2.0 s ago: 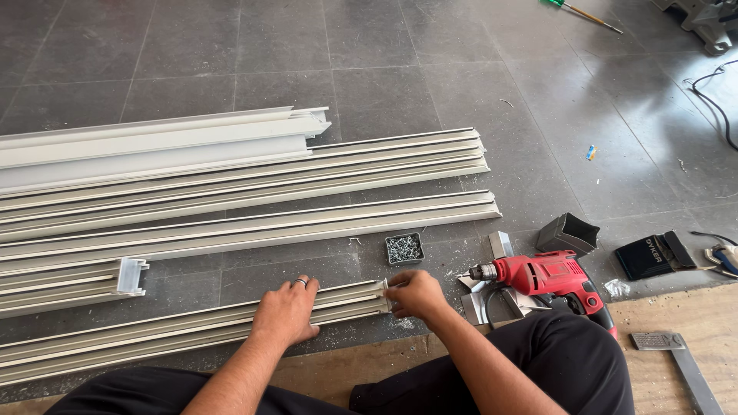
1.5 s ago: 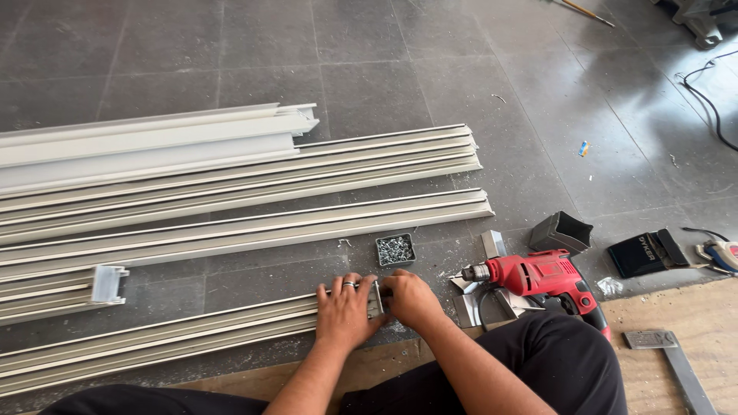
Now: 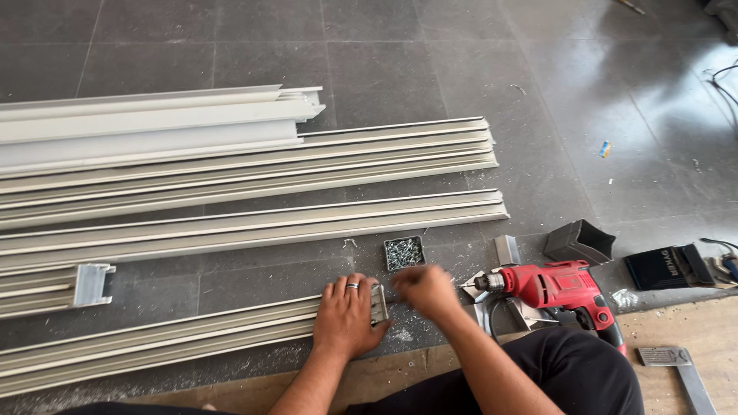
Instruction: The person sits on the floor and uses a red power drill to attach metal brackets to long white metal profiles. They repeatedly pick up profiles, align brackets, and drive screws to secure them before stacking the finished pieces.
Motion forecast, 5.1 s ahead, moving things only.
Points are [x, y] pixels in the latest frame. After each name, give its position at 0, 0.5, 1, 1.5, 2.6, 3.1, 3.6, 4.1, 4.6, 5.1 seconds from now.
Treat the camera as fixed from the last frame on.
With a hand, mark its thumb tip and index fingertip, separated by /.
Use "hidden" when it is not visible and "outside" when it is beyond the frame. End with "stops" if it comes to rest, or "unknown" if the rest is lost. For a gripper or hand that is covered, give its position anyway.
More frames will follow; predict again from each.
red power drill: [553, 286] [553, 286] [553, 286] [553, 286] [553, 286] [553, 286] [553, 286] [553, 286] [560, 283] [660, 178]
long white grooved metal profile: [184, 341] [187, 341] [198, 336] [198, 339] [202, 338] [212, 332] [214, 332] [210, 332] [204, 333] [188, 338]
right hand: [400, 283]/[396, 278] [407, 253]/[408, 249] [430, 248]/[429, 241] [413, 252]/[416, 250] [461, 279]/[457, 270] [460, 284]/[450, 281] [457, 289]/[449, 281] [576, 256]/[589, 262] [584, 252]/[584, 293] [688, 204]/[609, 186]

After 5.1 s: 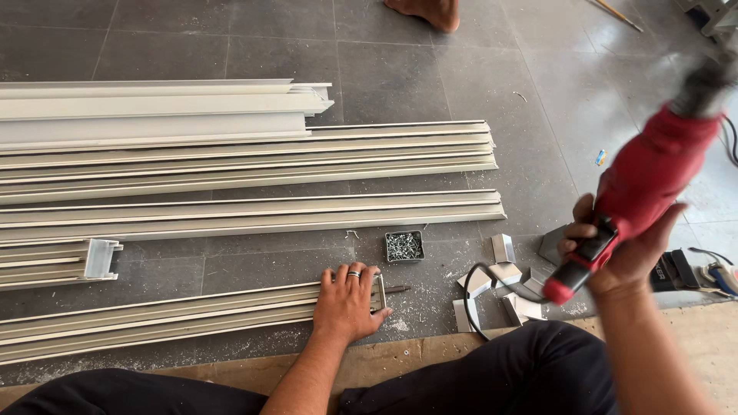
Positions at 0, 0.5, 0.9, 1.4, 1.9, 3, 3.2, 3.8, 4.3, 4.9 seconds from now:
red power drill: [648, 179] [485, 252] [417, 264] [361, 265] [303, 267] [278, 254] [302, 245] [490, 211] [527, 220] [513, 233]
long white grooved metal profile: [184, 317] [176, 323] [174, 319] [170, 318] [150, 320] [151, 312] [155, 313] [191, 315] stops
left hand: [389, 311]/[369, 266] [390, 313]/[370, 268] [388, 313]/[368, 268] [388, 314]/[370, 267] [388, 316]/[375, 270] [387, 311]/[373, 269] [387, 305]/[370, 260] [390, 282]/[370, 257] [383, 244]/[386, 241] [358, 230]/[355, 230]
right hand: [674, 209]/[602, 189] [530, 280]/[496, 226] [458, 299]/[432, 242] [431, 300]/[410, 249] [417, 300]/[390, 257] [419, 280]/[370, 269] [426, 279]/[380, 253] [513, 243]/[493, 215] [501, 232]/[479, 224] [487, 244]/[467, 226]

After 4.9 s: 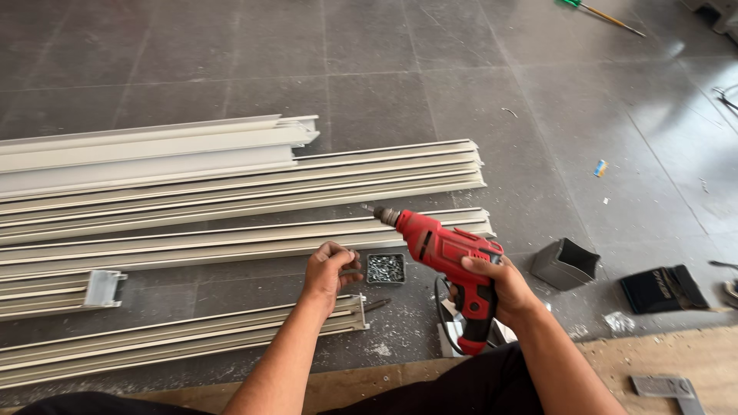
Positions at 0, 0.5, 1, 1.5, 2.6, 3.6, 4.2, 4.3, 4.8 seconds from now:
red power drill: [450, 251] [417, 276] [407, 271] [414, 263] [288, 289] [318, 305] [316, 303] stops
long white grooved metal profile: [179, 341] [179, 341] [179, 341] [146, 342] [167, 339] [166, 342] [174, 338] stops
small silver screw: [352, 252] [327, 246] [331, 251] [348, 250] hidden hidden hidden hidden hidden
left hand: [351, 254]/[348, 253] [320, 252]/[322, 250] [325, 255]/[329, 251] [380, 330]/[345, 279] [381, 331]/[350, 296] [386, 336]/[357, 293] stops
right hand: [466, 262]/[452, 245] [453, 282]/[437, 252] [451, 286]/[436, 253] [476, 283]/[464, 246] [384, 325]/[373, 276] [399, 332]/[368, 302] [405, 329]/[361, 312] [412, 331]/[361, 312] [415, 322]/[368, 304]

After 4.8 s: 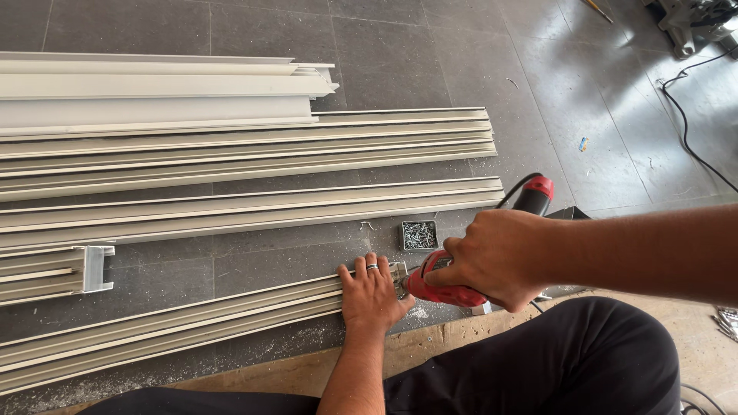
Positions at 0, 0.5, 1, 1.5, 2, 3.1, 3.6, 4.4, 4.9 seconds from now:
red power drill: [444, 282] [474, 283] [594, 272] [554, 285] [582, 284] stops
long white grooved metal profile: [202, 324] [199, 329] [220, 317] [170, 346] outside outside [439, 212] [228, 285] [174, 308]
white metal profile with end bracket: [52, 277] [52, 277] [52, 277] [52, 277] hidden outside stops
small metal angle bracket: [400, 278] [404, 282] [396, 280] [396, 280] [402, 277] outside hidden hidden hidden
left hand: [413, 301]/[377, 262] [415, 302]/[379, 258] [401, 302]/[375, 247] [340, 316]/[318, 259] [90, 260]/[95, 265] unknown
right hand: [503, 298]/[441, 280] [502, 298]/[438, 276] [610, 272]/[585, 271] [574, 264]/[554, 281] [393, 301]/[389, 250] [297, 255]/[289, 210] outside/[721, 62] [488, 234]/[454, 226] [391, 274]/[385, 269]

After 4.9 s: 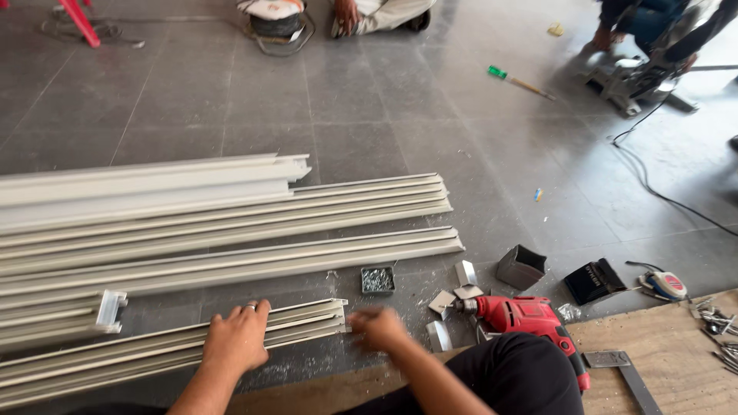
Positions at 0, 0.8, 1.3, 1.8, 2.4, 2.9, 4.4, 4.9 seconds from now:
small metal angle bracket: [442, 303] [442, 303] [441, 301] [420, 285] [387, 306] [372, 298] [390, 281] [395, 305]
left hand: [256, 350]/[262, 310] [279, 352]/[282, 315] [290, 359]/[284, 316] [291, 357]/[290, 311] [288, 353]/[289, 311] stops
right hand: [355, 318]/[354, 317] [372, 323]/[372, 315] [427, 290]/[436, 276] [418, 284]/[424, 273] [386, 304]/[392, 296] [374, 304]/[382, 301] [400, 287]/[401, 287] [399, 307]/[400, 299]

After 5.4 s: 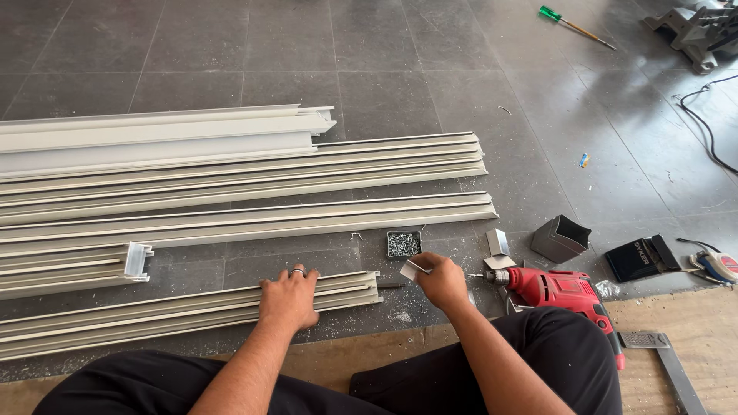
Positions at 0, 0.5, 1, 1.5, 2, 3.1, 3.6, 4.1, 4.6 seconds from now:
small metal angle bracket: [413, 270] [378, 277] [373, 274] [370, 274] [371, 272] [391, 266] [393, 283] [387, 285] [382, 285]
left hand: [313, 320]/[310, 275] [367, 284]/[360, 282] [335, 265]/[338, 275] [359, 281]/[352, 271] [362, 277]/[354, 276] [363, 287]/[343, 269] [333, 318]/[334, 273] stops
right hand: [417, 276]/[413, 260] [377, 285]/[374, 273] [379, 280]/[379, 266] [374, 280]/[375, 268] [374, 278]/[374, 267] [394, 274]/[399, 259] [396, 279]/[403, 279] [391, 282]/[399, 278] [379, 284]/[386, 285]

